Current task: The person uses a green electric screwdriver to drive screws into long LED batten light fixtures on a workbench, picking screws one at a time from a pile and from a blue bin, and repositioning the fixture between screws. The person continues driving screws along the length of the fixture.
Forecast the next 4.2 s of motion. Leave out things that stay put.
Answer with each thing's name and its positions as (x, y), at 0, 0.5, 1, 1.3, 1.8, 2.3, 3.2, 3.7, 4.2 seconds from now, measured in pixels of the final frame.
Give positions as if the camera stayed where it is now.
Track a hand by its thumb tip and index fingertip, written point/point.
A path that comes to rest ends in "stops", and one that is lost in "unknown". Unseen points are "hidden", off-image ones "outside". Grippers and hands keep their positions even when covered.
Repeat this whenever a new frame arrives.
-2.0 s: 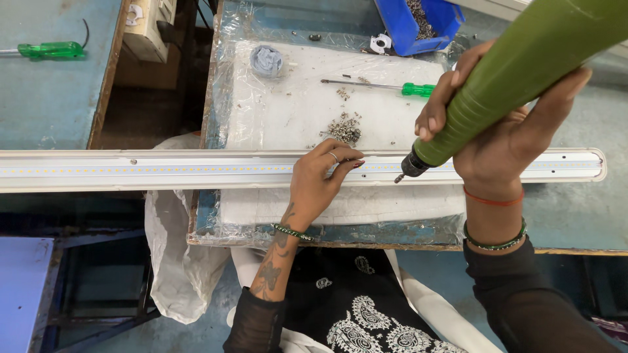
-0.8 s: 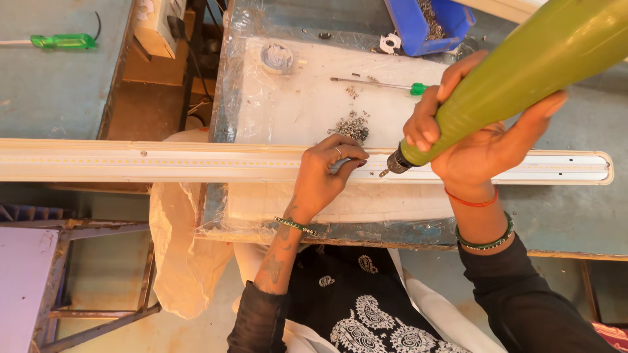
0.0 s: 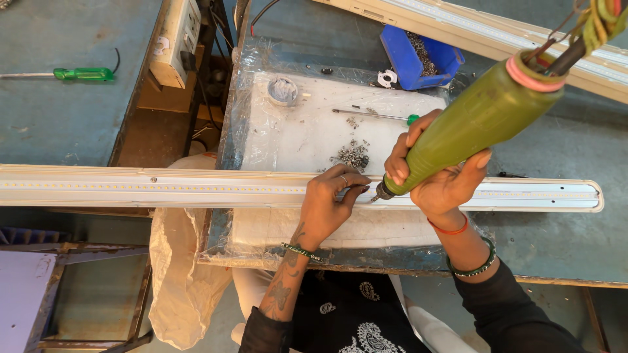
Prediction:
green electric screwdriver: (466, 127) (479, 153) (489, 170) (489, 143) (523, 128) (529, 135) (539, 127) stops
left hand: (363, 187)/(367, 178) (364, 184)/(371, 177) (366, 181)/(372, 176) (367, 181)/(371, 174) (375, 199)/(377, 190) (373, 205)/(365, 192) (375, 202)/(378, 194) (379, 207)/(374, 186) (374, 205)/(372, 186)
right hand: (499, 158)/(416, 146) (503, 180)/(417, 164) (510, 207)/(423, 172) (518, 175)/(426, 157) (608, 164)/(463, 158) (615, 173)/(462, 162) (608, 165)/(467, 156) (596, 167)/(457, 156) (590, 170)/(453, 158)

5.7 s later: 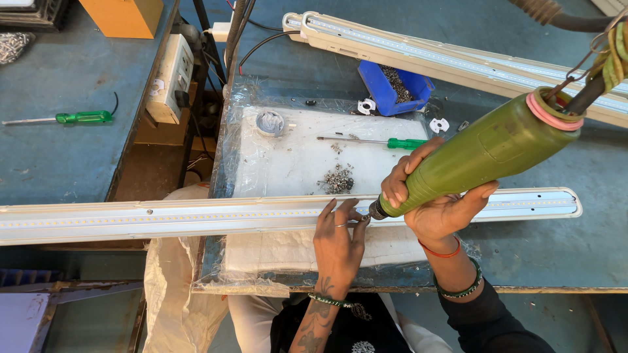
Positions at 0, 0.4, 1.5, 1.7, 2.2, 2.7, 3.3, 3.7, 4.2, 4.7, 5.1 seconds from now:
green electric screwdriver: (476, 155) (472, 153) (469, 126) (474, 122) (473, 117) (466, 114) (478, 123) (489, 119) (472, 106) (472, 110) (478, 108)
left hand: (363, 219)/(355, 201) (361, 219)/(355, 201) (352, 214)/(353, 200) (353, 207)/(354, 193) (348, 204)/(348, 192) (349, 206)/(351, 198) (349, 210)/(351, 201) (346, 214)/(352, 207) (339, 196)/(344, 189) (337, 178)/(345, 175) (342, 175)/(344, 173)
right hand: (506, 191)/(416, 172) (500, 187)/(416, 163) (542, 151)/(448, 154) (545, 142)/(455, 145) (545, 120)/(463, 129) (557, 98)/(474, 115) (551, 136)/(458, 141) (556, 147)/(455, 154) (509, 131)/(426, 140) (503, 135)/(424, 137) (509, 134)/(427, 142)

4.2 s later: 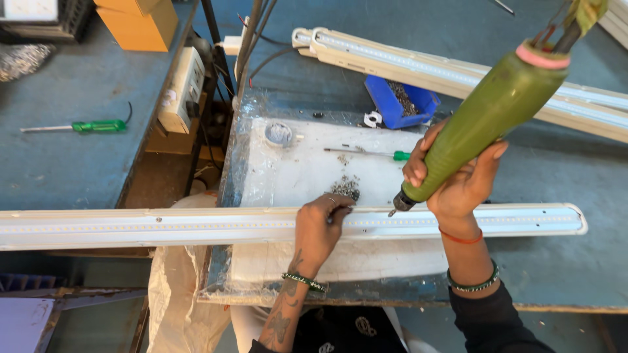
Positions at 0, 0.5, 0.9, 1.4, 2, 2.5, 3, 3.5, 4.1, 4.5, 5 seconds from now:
green electric screwdriver: (479, 123) (479, 126) (485, 124) (490, 122) (473, 141) (468, 142) (442, 153) (443, 159) (456, 153) (464, 155) (469, 155)
left hand: (345, 208)/(350, 201) (343, 190)/(351, 186) (348, 186)/(350, 185) (359, 208)/(360, 203) (367, 226)/(356, 203) (366, 227)/(354, 205) (367, 223)/(357, 201) (357, 227)/(363, 199) (353, 232)/(360, 205) (349, 234)/(359, 212) (347, 235)/(358, 211)
right hand: (516, 147)/(434, 154) (510, 151)/(431, 151) (516, 150)/(434, 156) (525, 155)/(435, 163) (522, 180)/(422, 181) (512, 175)/(420, 178) (503, 174)/(414, 174) (487, 183)/(406, 175) (488, 188)/(413, 177) (491, 194)/(414, 177) (492, 196)/(411, 179)

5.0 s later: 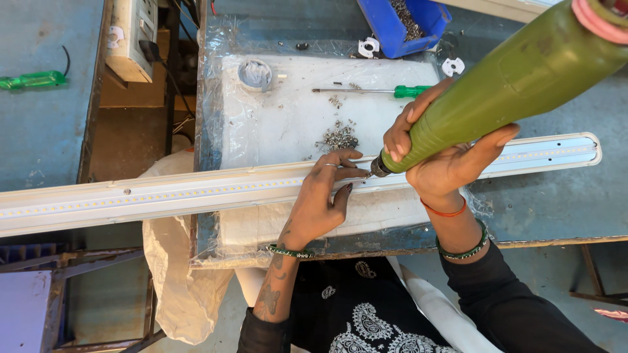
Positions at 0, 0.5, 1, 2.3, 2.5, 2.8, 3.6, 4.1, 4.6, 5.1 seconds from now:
green electric screwdriver: (498, 86) (498, 92) (490, 111) (497, 107) (506, 105) (510, 104) (511, 98) (512, 95) (542, 95) (609, 46)
long white LED batten fixture: (291, 181) (292, 182) (289, 183) (277, 179) (274, 180) (277, 177) (269, 157) stops
left hand: (345, 189)/(355, 162) (344, 192)/(360, 162) (362, 202)/(360, 159) (354, 206)/(359, 152) (304, 220)/(301, 153) (196, 221)/(203, 160) (162, 185)/(172, 135) (305, 296)/(307, 282) (298, 234)/(292, 227) (298, 243)/(297, 233)
right hand: (526, 140)/(420, 121) (525, 147)/(418, 129) (514, 167)/(416, 133) (582, 110)/(484, 108) (589, 105)/(496, 106) (589, 103)/(503, 105) (583, 95)/(506, 99) (593, 92)/(511, 98) (625, 90)/(528, 95) outside/(539, 25)

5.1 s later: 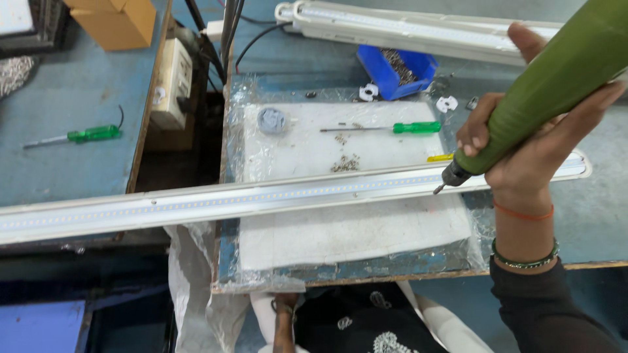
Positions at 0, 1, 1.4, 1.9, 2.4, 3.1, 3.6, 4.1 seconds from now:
green electric screwdriver: (545, 88) (496, 139) (496, 128) (546, 92) (551, 95) (625, 130) (617, 170) hidden
long white LED batten fixture: (289, 194) (256, 208) (238, 211) (292, 212) (292, 212) (292, 212) (308, 218) (201, 213)
left hand: (312, 273)/(311, 263) (330, 229)/(340, 188) (274, 234)/(291, 195) (322, 170)/(327, 166) (335, 171)/(337, 170) (406, 244)/(406, 234) (422, 216)/(432, 192) (313, 204)/(332, 175)
right hand: (606, 117)/(495, 74) (519, 106)/(495, 112) (522, 116)/(485, 116) (592, 116)/(487, 121) (599, 120)/(491, 121) outside/(526, 156) outside/(570, 179) (521, 138)/(461, 150)

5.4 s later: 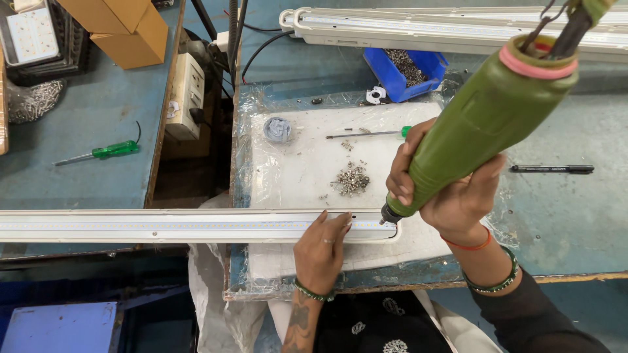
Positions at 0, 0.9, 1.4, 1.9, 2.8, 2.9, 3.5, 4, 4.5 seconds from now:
green electric screwdriver: (476, 127) (430, 149) (428, 152) (434, 138) (473, 144) (476, 147) (490, 160) (479, 164) (496, 166)
left hand: (345, 224)/(347, 214) (349, 230)/(336, 219) (349, 225)/(330, 210) (354, 219)/(350, 217) (319, 305)/(325, 292) (317, 299)/(309, 286) (315, 276)/(310, 261) (314, 288)/(291, 262) (332, 285)/(322, 276)
right hand: (516, 163)/(414, 152) (463, 179)/(377, 168) (464, 183)/(378, 164) (465, 173)/(381, 155) (541, 162)/(446, 145) (548, 168)/(454, 151) (558, 176)/(473, 161) (561, 147)/(476, 149) (581, 143)/(490, 149)

